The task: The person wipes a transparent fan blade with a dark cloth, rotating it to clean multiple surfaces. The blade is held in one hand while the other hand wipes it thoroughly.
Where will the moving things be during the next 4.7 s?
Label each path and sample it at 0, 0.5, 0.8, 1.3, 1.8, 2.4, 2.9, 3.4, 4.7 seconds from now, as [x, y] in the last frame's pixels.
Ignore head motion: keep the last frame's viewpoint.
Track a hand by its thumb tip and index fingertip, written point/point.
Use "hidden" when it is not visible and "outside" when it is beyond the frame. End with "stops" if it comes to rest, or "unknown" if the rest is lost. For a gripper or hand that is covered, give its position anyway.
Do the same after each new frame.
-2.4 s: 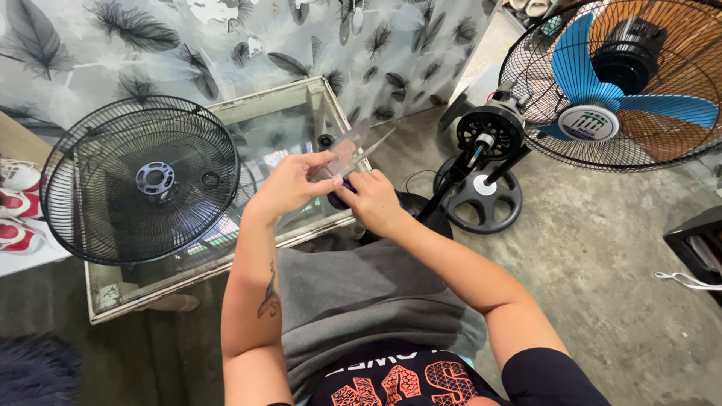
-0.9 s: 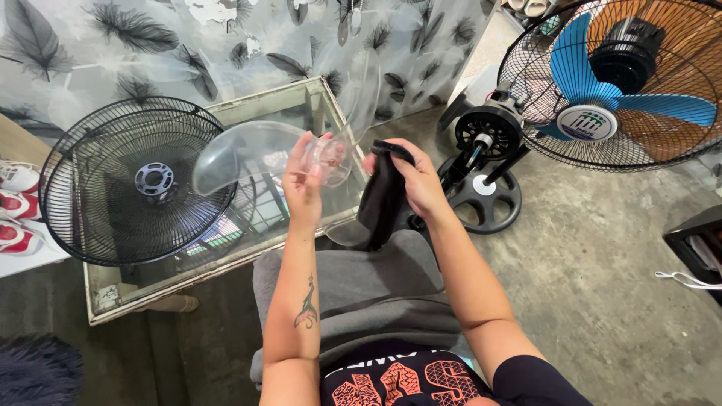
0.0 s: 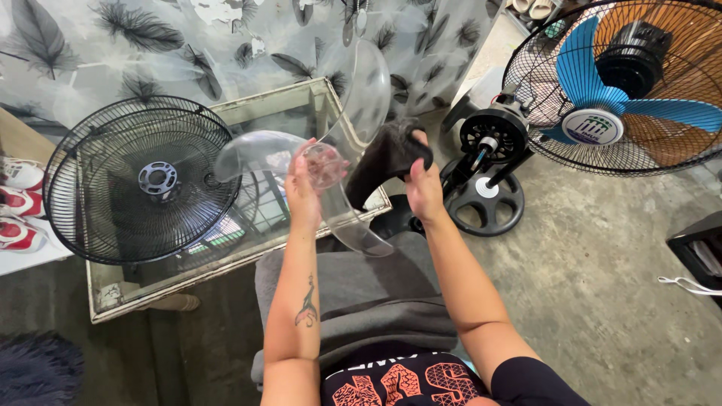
transparent fan blade: [324, 166] [329, 174] [330, 187] [331, 196] [319, 203] [329, 185] [328, 187] [328, 192] [326, 159]
dark grey and purple cloth: [386, 161] [370, 163] [392, 164] [407, 158] [404, 170] [394, 170] [376, 176] [355, 163] [398, 193]
left hand: [299, 157]/[314, 140] [332, 169]/[327, 148] [330, 183]/[326, 163] [330, 191]/[329, 172] [309, 190]/[315, 177] [364, 204]/[306, 163] [329, 194]/[332, 168] [321, 194]/[335, 173] [313, 214]/[314, 218]
right hand: [420, 161]/[407, 130] [365, 185]/[346, 159] [378, 162]/[368, 148] [399, 144]/[396, 132] [435, 129]/[423, 119] [401, 139]/[405, 133] [400, 143]/[390, 128] [345, 189]/[336, 163] [428, 137]/[423, 134]

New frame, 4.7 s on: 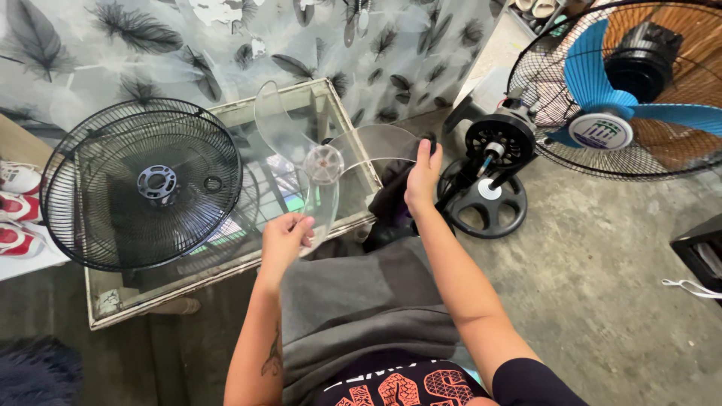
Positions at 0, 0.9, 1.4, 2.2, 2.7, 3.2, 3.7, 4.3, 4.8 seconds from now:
transparent fan blade: [324, 165] [285, 128] [282, 138] [274, 145] [259, 155] stops
dark grey and purple cloth: [397, 197] [368, 212] [372, 221] [372, 221] [372, 221] [369, 219] [372, 235] [363, 205] [361, 214]
black plastic ring nut: [213, 185] [213, 185] [213, 185] [213, 185] [208, 209] [204, 227] [258, 239] [313, 216] [315, 228]
left hand: [312, 219]/[312, 224] [308, 176]/[307, 186] [307, 172]/[305, 182] [301, 177]/[297, 180] [233, 192]/[225, 173] [230, 223]/[225, 205] [278, 215]/[271, 205] [331, 193]/[333, 174] [353, 205]/[358, 195]
right hand: [428, 141]/[422, 138] [344, 245]/[354, 205] [353, 261]/[358, 216] [351, 261]/[356, 217] [360, 237]/[359, 217] [356, 237]/[357, 218] [365, 208]/[368, 209] [371, 208]/[370, 191] [370, 190]/[368, 182]

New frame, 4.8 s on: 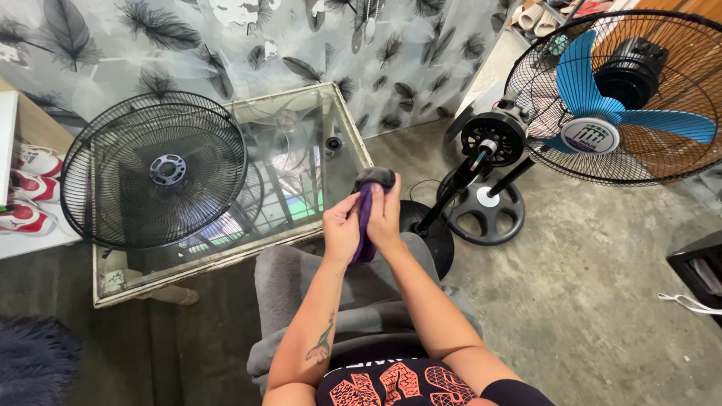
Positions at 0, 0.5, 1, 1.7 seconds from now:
dark grey and purple cloth: [368, 209] [380, 199] [363, 207] [388, 186]
left hand: [359, 201]/[365, 192] [337, 195]/[348, 185] [355, 203]/[360, 199] [334, 192]/[339, 184]
right hand: [377, 186]/[376, 178] [407, 164]/[376, 154] [381, 179]/[369, 175] [424, 163]/[391, 142]

